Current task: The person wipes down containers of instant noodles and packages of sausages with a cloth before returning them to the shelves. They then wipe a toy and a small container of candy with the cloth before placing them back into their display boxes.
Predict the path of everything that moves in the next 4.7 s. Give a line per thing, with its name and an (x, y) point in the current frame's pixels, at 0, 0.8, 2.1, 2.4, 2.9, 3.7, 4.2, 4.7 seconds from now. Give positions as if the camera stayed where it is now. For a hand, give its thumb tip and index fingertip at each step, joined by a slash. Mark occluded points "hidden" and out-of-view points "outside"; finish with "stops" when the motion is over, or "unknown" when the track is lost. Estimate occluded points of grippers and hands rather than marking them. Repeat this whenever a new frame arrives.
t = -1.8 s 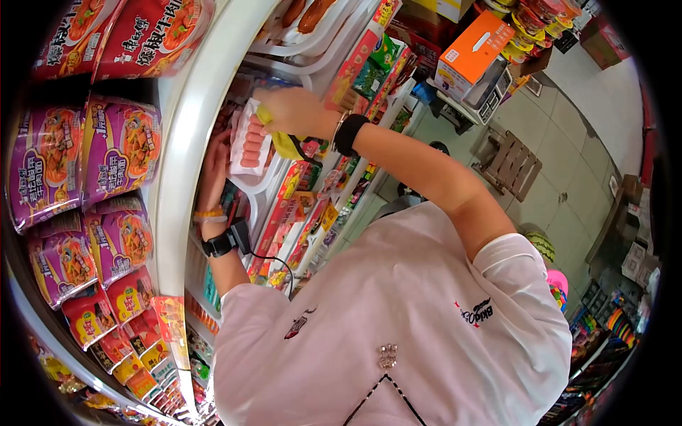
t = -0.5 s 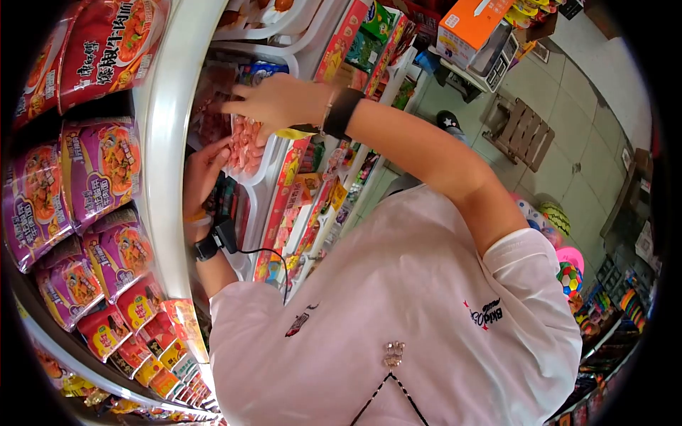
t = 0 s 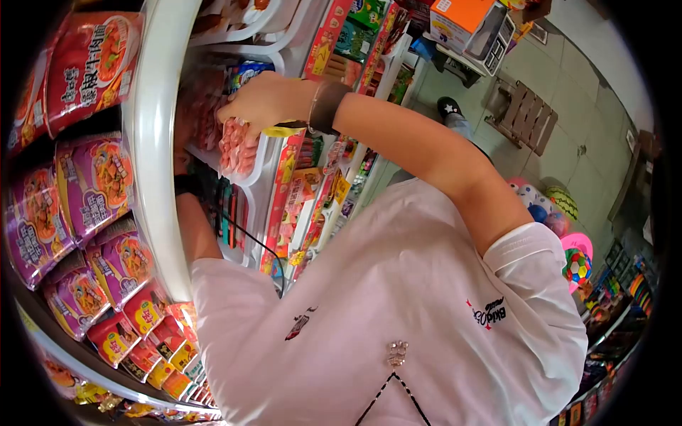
left hand: (200, 109)/(199, 105) (209, 147)/(212, 143) (198, 141)/(207, 124) (208, 75)/(217, 66) (203, 114)/(204, 92) (220, 81)/(218, 63) (201, 109)/(198, 90) (202, 129)/(199, 117)
right hand: (254, 142)/(229, 121) (252, 142)/(219, 121) (250, 143)/(218, 120) (250, 141)/(221, 120) (249, 138)/(223, 120) (249, 137)/(222, 118) (247, 141)/(224, 118) (252, 139)/(219, 104)

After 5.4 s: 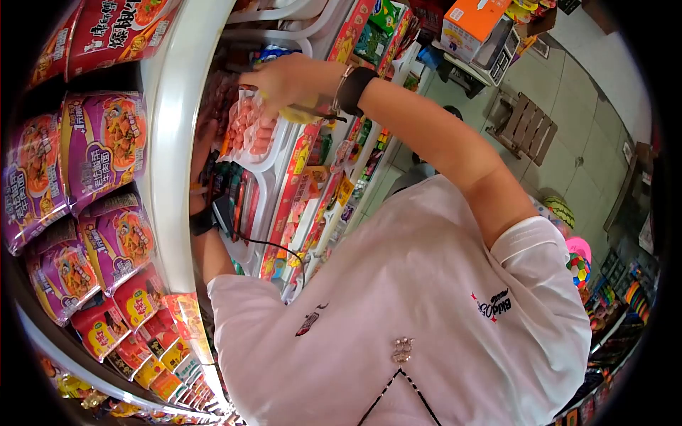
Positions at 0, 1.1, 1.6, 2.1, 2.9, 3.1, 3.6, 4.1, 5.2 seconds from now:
yellow cloth with black trim: (302, 113) (369, 48) outside outside outside outside outside outside outside
white plastic tray of brown sausage packs: (277, 6) (277, 6) (277, 6) outside outside outside outside outside outside
left hand: (213, 121)/(212, 113) (288, 166)/(282, 156) (339, 19)/(334, 11) outside outside outside outside outside outside
right hand: (269, 121)/(246, 84) (345, 10)/(341, 3) outside outside outside outside outside outside outside

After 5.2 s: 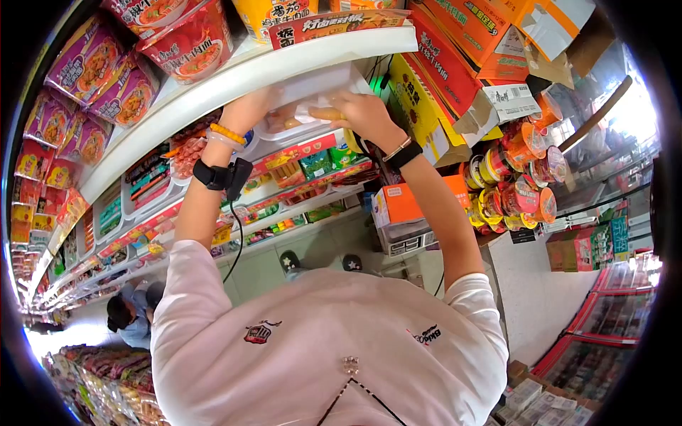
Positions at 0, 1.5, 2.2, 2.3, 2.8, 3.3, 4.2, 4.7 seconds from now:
yellow cloth with black trim: (357, 138) (372, 192) (336, 165) (365, 167) (384, 174) (381, 181) (361, 182) (361, 194)
white plastic tray of brown sausage packs: (304, 83) (312, 83) (310, 87) (311, 88) (315, 93) (306, 95) stops
left hand: (282, 91)/(276, 77) (295, 107)/(298, 93) (296, 108)/(294, 97) (299, 109)/(296, 99) (298, 118)/(300, 105) (434, 300)/(459, 290) (466, 360)/(496, 349) (472, 300)/(482, 292)
right hand: (336, 121)/(333, 102) (375, 167)/(369, 152) (350, 148)/(349, 124) (382, 152)/(381, 136) (397, 155)/(392, 143) (383, 156)/(381, 142) (366, 161)/(358, 151) (364, 174)/(356, 166)

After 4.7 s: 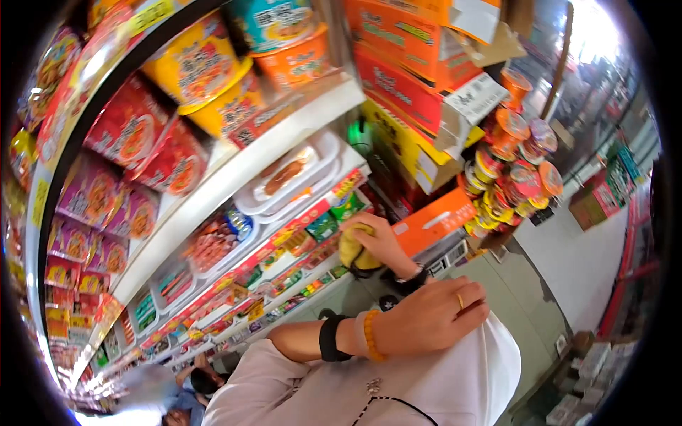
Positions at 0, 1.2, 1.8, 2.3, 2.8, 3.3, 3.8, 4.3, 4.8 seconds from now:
yellow cloth with black trim: (357, 250) (338, 264) (336, 278) (391, 240) (441, 230) (424, 290) (377, 343) (371, 334) (377, 324)
small purple, orange and pink snack packets: hidden hidden hidden hidden hidden hidden (313, 258) (320, 274) (354, 303)
left hand: (469, 321)/(477, 310) (328, 272)/(318, 254) (341, 282)/(336, 264) (405, 291)/(420, 270) (390, 307)/(398, 293) (315, 285)/(306, 280) (313, 263)/(309, 267) (312, 270)/(312, 269) (351, 303)/(352, 288)
right hand: (354, 231)/(345, 227) (355, 263)/(345, 246) (389, 223)/(387, 224) (378, 252)/(375, 233) (417, 230)/(421, 228) (409, 287)/(412, 286) (370, 341)/(372, 336) (361, 332)/(362, 328) (378, 333)/(375, 323)

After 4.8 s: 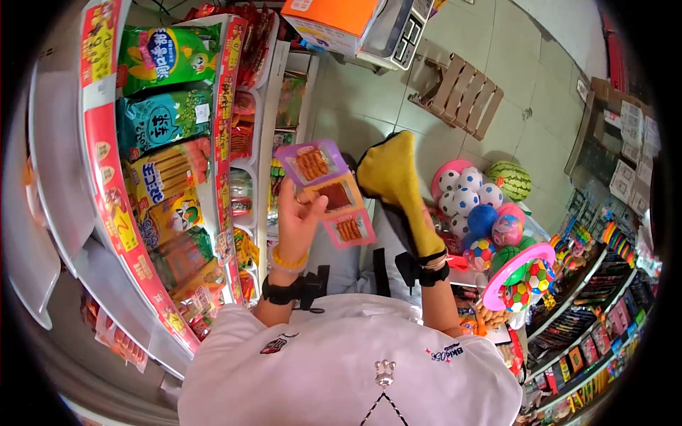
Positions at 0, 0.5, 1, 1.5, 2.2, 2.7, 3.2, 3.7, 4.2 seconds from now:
yellow cloth with black trim: (396, 186) (384, 210) (453, 141) (409, 168) (402, 163) (399, 168) (366, 134) (330, 98) (314, 98)
small purple, orange and pink snack packets: (328, 194) (363, 186) (265, 172) (252, 159) (238, 144) stops
left hand: (323, 197)/(303, 167) (370, 212)/(362, 191) (258, 175)/(247, 173) (236, 174)/(225, 162) (302, 184)/(272, 175) (331, 185)/(332, 184) (355, 179)/(358, 170) (331, 99)/(332, 96) (311, 117)/(304, 111)
right hand: (410, 209)/(389, 181) (375, 191)/(376, 193) (466, 136)/(460, 136) (422, 162)/(415, 161) (415, 157)/(408, 155) (415, 159)/(407, 157) (370, 122)/(373, 114) (324, 89)/(310, 85) (308, 93)/(297, 92)

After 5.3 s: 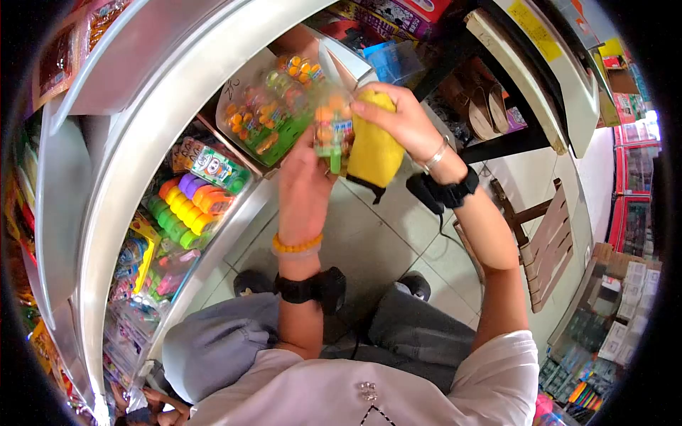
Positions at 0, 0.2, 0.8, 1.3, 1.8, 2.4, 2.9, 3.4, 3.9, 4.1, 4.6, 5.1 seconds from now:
yellow cloth with black trim: (373, 144) (390, 157) (366, 174) (433, 117) (381, 245) (402, 201) (366, 169) (304, 156) (299, 157) (302, 155) (298, 164) (305, 147)
clear-wrapped orange and green candy toy: (334, 128) (336, 142) (353, 155) (369, 166) (366, 166) (362, 165) (334, 141) (263, 129) (257, 131) (260, 132) (260, 139) (267, 122)
left hand: (313, 149)/(325, 121) (334, 157)/(331, 128) (376, 210)/(371, 179) (354, 184)/(368, 167) (375, 222)/(398, 210) (353, 174)/(349, 159) (270, 168)/(244, 145) (253, 168)/(222, 142) (253, 173)/(222, 144) (254, 172)/(225, 144) (255, 173)/(225, 144) (253, 175)/(229, 148)
right hand: (353, 108)/(350, 105) (385, 117)/(378, 105) (355, 149)/(356, 131) (503, 120)/(441, 83) (428, 232)/(392, 207) (384, 183)/(378, 134) (354, 142)/(352, 123) (277, 127)/(272, 112) (268, 129)/(260, 116) (271, 130)/(262, 117) (269, 144)/(255, 129) (285, 108)/(271, 95)

